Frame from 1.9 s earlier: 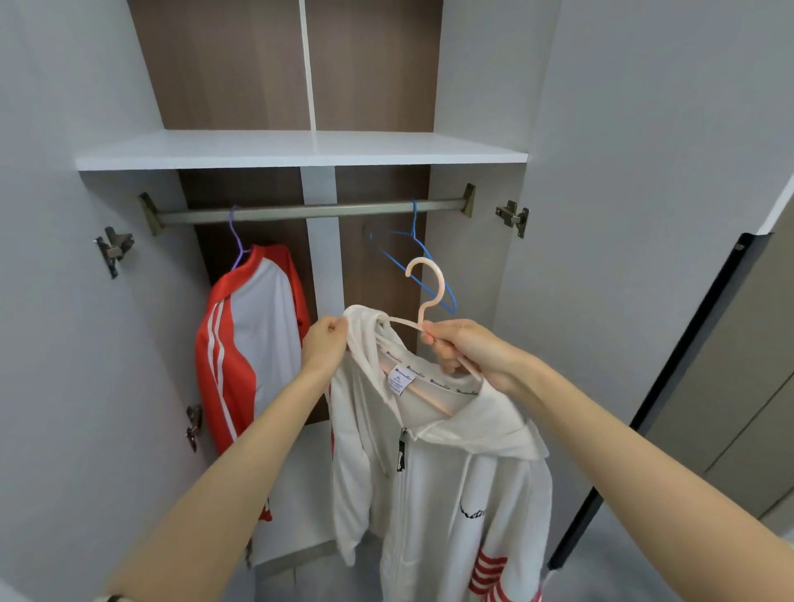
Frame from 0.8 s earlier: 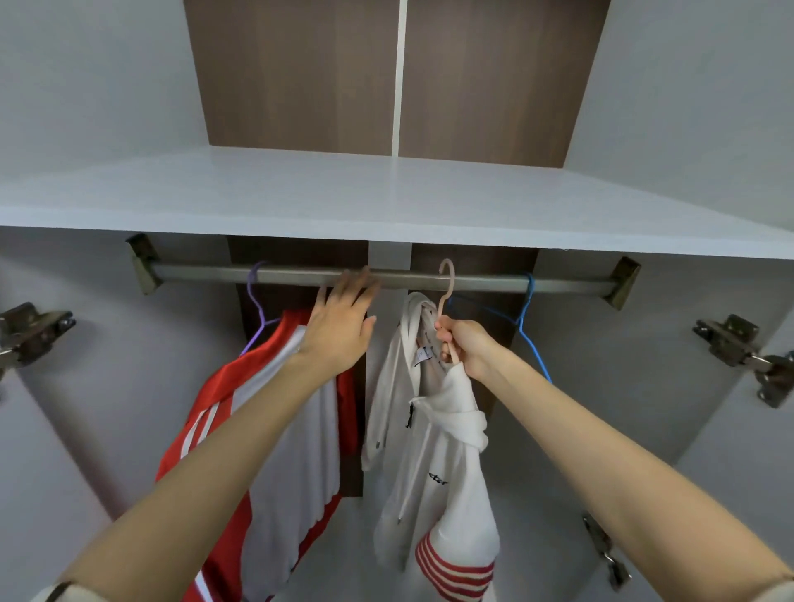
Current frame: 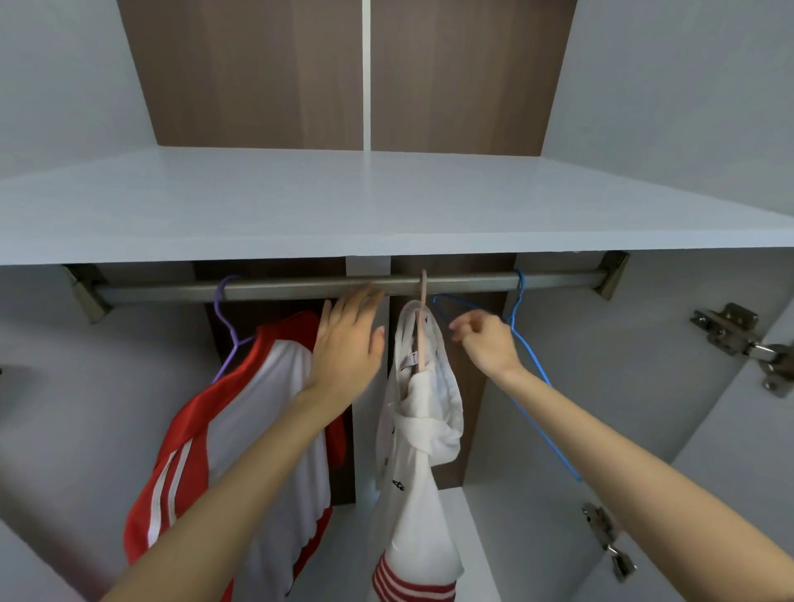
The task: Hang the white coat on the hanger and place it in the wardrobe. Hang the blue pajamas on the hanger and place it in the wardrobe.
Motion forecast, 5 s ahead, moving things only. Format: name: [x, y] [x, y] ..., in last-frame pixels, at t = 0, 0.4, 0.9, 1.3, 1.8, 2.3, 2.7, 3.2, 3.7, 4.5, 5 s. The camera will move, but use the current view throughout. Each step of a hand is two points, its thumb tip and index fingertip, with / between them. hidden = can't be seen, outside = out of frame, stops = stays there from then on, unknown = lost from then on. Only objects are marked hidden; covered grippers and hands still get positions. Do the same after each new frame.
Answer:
white hooded coat with red stripes: [418, 459] [425, 455] [426, 466] outside stops
pink hanger: [422, 317] [420, 318] [423, 319] [421, 333] stops
blue hanger: [517, 341] [511, 359] [542, 358] [591, 450] outside hidden hidden hidden hidden hidden hidden
left hand: [377, 325]/[376, 287] [430, 378]/[421, 342] [437, 384]/[425, 344] [510, 451]/[503, 393] outside unknown
right hand: [463, 328]/[452, 330] [528, 366]/[534, 348] [567, 345]/[557, 327] [642, 447]/[618, 425] outside unknown

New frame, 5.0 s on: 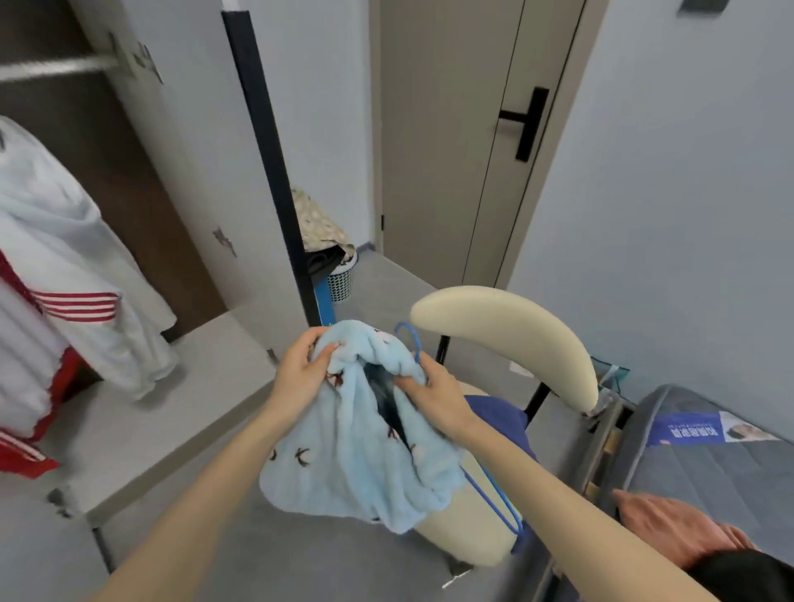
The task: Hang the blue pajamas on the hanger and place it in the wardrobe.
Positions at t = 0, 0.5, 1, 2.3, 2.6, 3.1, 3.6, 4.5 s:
blue hanger: [459, 434] [251, 317] [211, 316] [3, 305] outside outside [137, 285] outside
light blue patterned pajama top: [366, 428] [309, 423] [275, 437] [108, 450] [100, 442] [104, 389] [31, 466] [23, 490]
left hand: [334, 343]/[340, 334] [149, 364]/[142, 356] [101, 435]/[113, 448] outside outside [17, 442]/[14, 423] outside outside
right hand: [396, 373]/[396, 369] [207, 274]/[211, 289] [145, 249]/[165, 268] outside outside outside outside/[0, 267] outside

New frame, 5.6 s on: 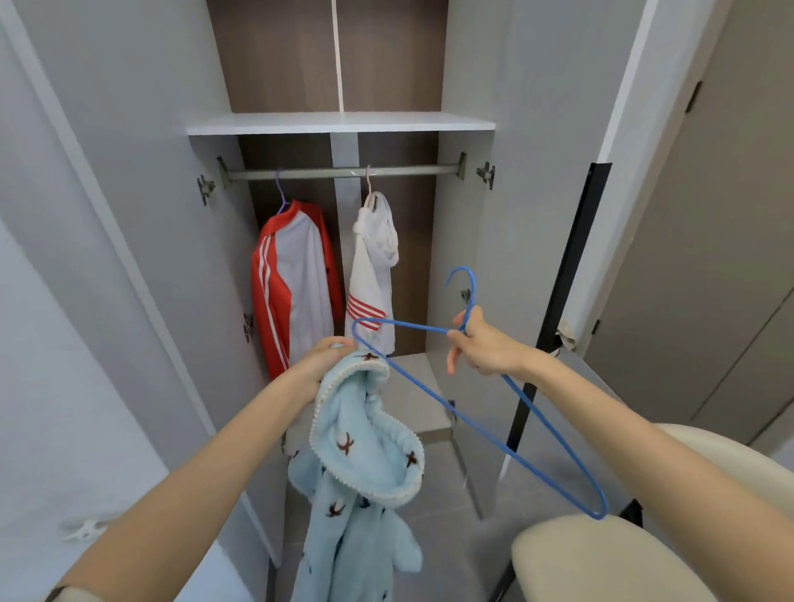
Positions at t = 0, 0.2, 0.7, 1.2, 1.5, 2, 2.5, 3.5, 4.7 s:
blue hanger: [462, 372] [483, 396] [507, 414] [497, 395] [500, 390] [444, 420] [432, 374] [394, 300] [427, 394]
light blue patterned pajama top: [354, 472] [344, 475] [371, 465] [389, 462] [378, 484] [373, 466] [383, 390] [357, 426] [359, 458]
left hand: [356, 351]/[359, 349] [383, 363]/[367, 356] [369, 364]/[367, 365] [376, 367]/[373, 377] [365, 370]/[365, 378] [407, 356]/[413, 361] [400, 324]/[385, 300] [337, 286]/[335, 308] [396, 344]/[392, 358]
right hand: [449, 330]/[452, 335] [475, 348]/[481, 375] [500, 361]/[507, 373] [491, 346]/[493, 357] [490, 340]/[493, 350] [440, 372]/[449, 393] [455, 330]/[454, 350] [395, 415]/[393, 386] [446, 352]/[458, 388]

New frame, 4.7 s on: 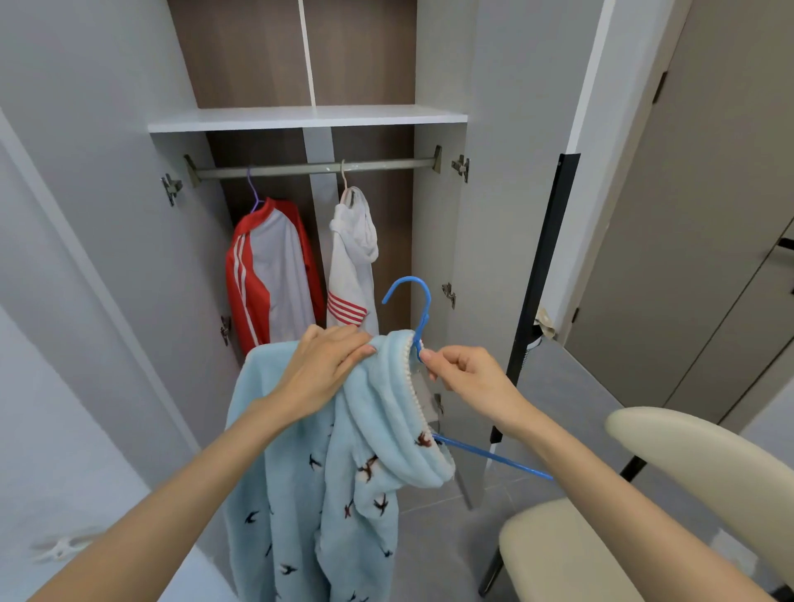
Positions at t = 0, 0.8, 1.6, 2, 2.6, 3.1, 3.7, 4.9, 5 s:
blue hanger: [403, 391] [423, 371] [403, 362] [380, 343] [318, 358] [328, 404] [381, 293] [424, 308] [421, 296]
light blue patterned pajama top: [335, 459] [386, 408] [372, 404] [341, 422] [340, 425] [376, 467] [419, 432] [431, 443] [443, 437]
left hand: [370, 342]/[368, 356] [394, 321]/[411, 323] [359, 308]/[381, 282] [353, 303]/[369, 290] [339, 321]/[350, 311] [364, 351]/[365, 335] [337, 389]/[338, 384] [341, 315]/[318, 297] [367, 327]/[333, 297]
right hand: [420, 348]/[433, 384] [429, 339]/[429, 373] [422, 330]/[406, 345] [405, 359]/[401, 394] [407, 323]/[398, 297] [387, 357]/[380, 369] [450, 296]/[443, 284] [472, 345]/[466, 326] [464, 328]/[459, 308]

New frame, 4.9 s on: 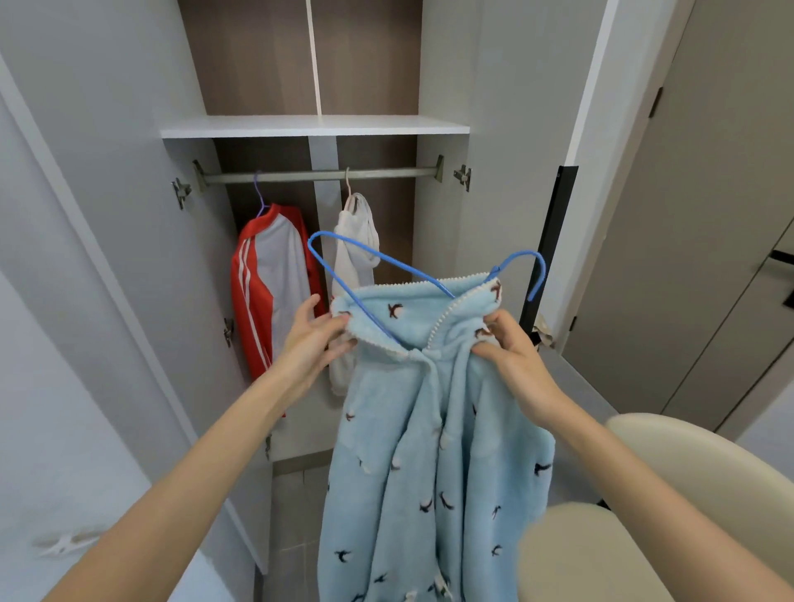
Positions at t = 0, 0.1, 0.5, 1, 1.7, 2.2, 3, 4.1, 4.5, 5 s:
blue hanger: [428, 310] [426, 299] [444, 282] [464, 279] [438, 293] [445, 292] [432, 294] [420, 301] [418, 295] [430, 282]
light blue patterned pajama top: [434, 441] [446, 434] [480, 425] [477, 427] [471, 439] [471, 439] [466, 438] [451, 440] [450, 439] [450, 428]
left hand: [348, 316]/[326, 298] [373, 328]/[341, 298] [440, 354]/[434, 333] [435, 333]/[436, 329] [446, 349]/[440, 330] [436, 342]/[438, 335] [420, 325]/[424, 315] [424, 349]/[433, 339] [425, 341]/[430, 331] [425, 360]/[432, 353]
right hand: [475, 346]/[468, 329] [467, 330]/[463, 311] [489, 314]/[483, 288] [501, 314]/[504, 297] [454, 314]/[466, 336] [460, 318]/[493, 345] [445, 321]/[435, 325] [448, 332]/[439, 337] [445, 325]/[438, 332] [455, 304]/[448, 316]

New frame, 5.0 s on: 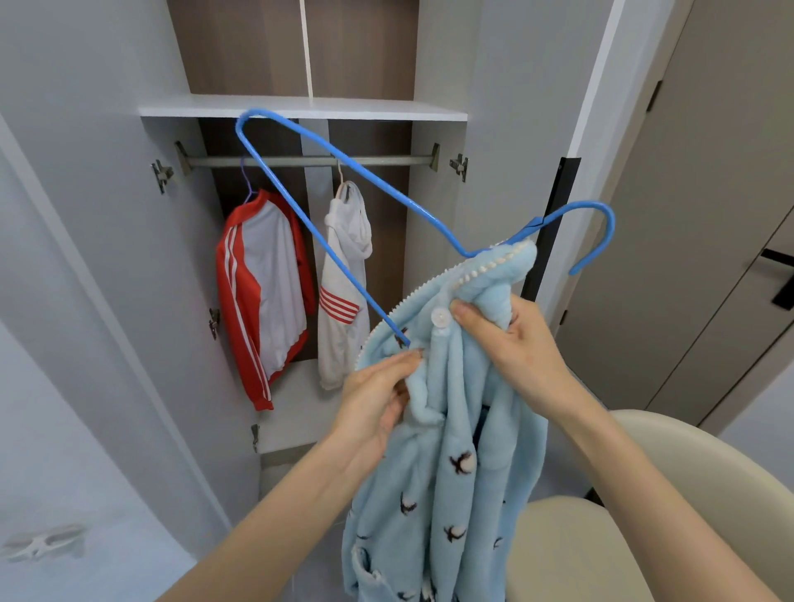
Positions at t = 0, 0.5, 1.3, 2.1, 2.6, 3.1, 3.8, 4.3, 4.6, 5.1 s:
blue hanger: [428, 279] [428, 299] [458, 359] [461, 343] [501, 357] [597, 424] [712, 589] [677, 506] [657, 508] [620, 519]
light blue patterned pajama top: [447, 434] [453, 436] [443, 461] [468, 450] [476, 470] [556, 523] outside [668, 571] [631, 563] [598, 579]
left hand: [420, 362]/[428, 354] [372, 368]/[355, 375] [335, 348]/[333, 321] [317, 336]/[310, 329] [466, 358]/[465, 359] [506, 379]/[529, 378] [647, 532]/[626, 546] [621, 478]/[631, 486] [613, 482]/[615, 490] [584, 506]/[591, 495]
right hand: [454, 304]/[447, 316] [464, 313]/[454, 313] [496, 355]/[484, 380] [486, 338]/[527, 359] [499, 358]/[517, 375] [653, 404]/[665, 442] [753, 568]/outside [699, 504]/[720, 528] [677, 513]/[688, 532] [655, 556]/[664, 545]

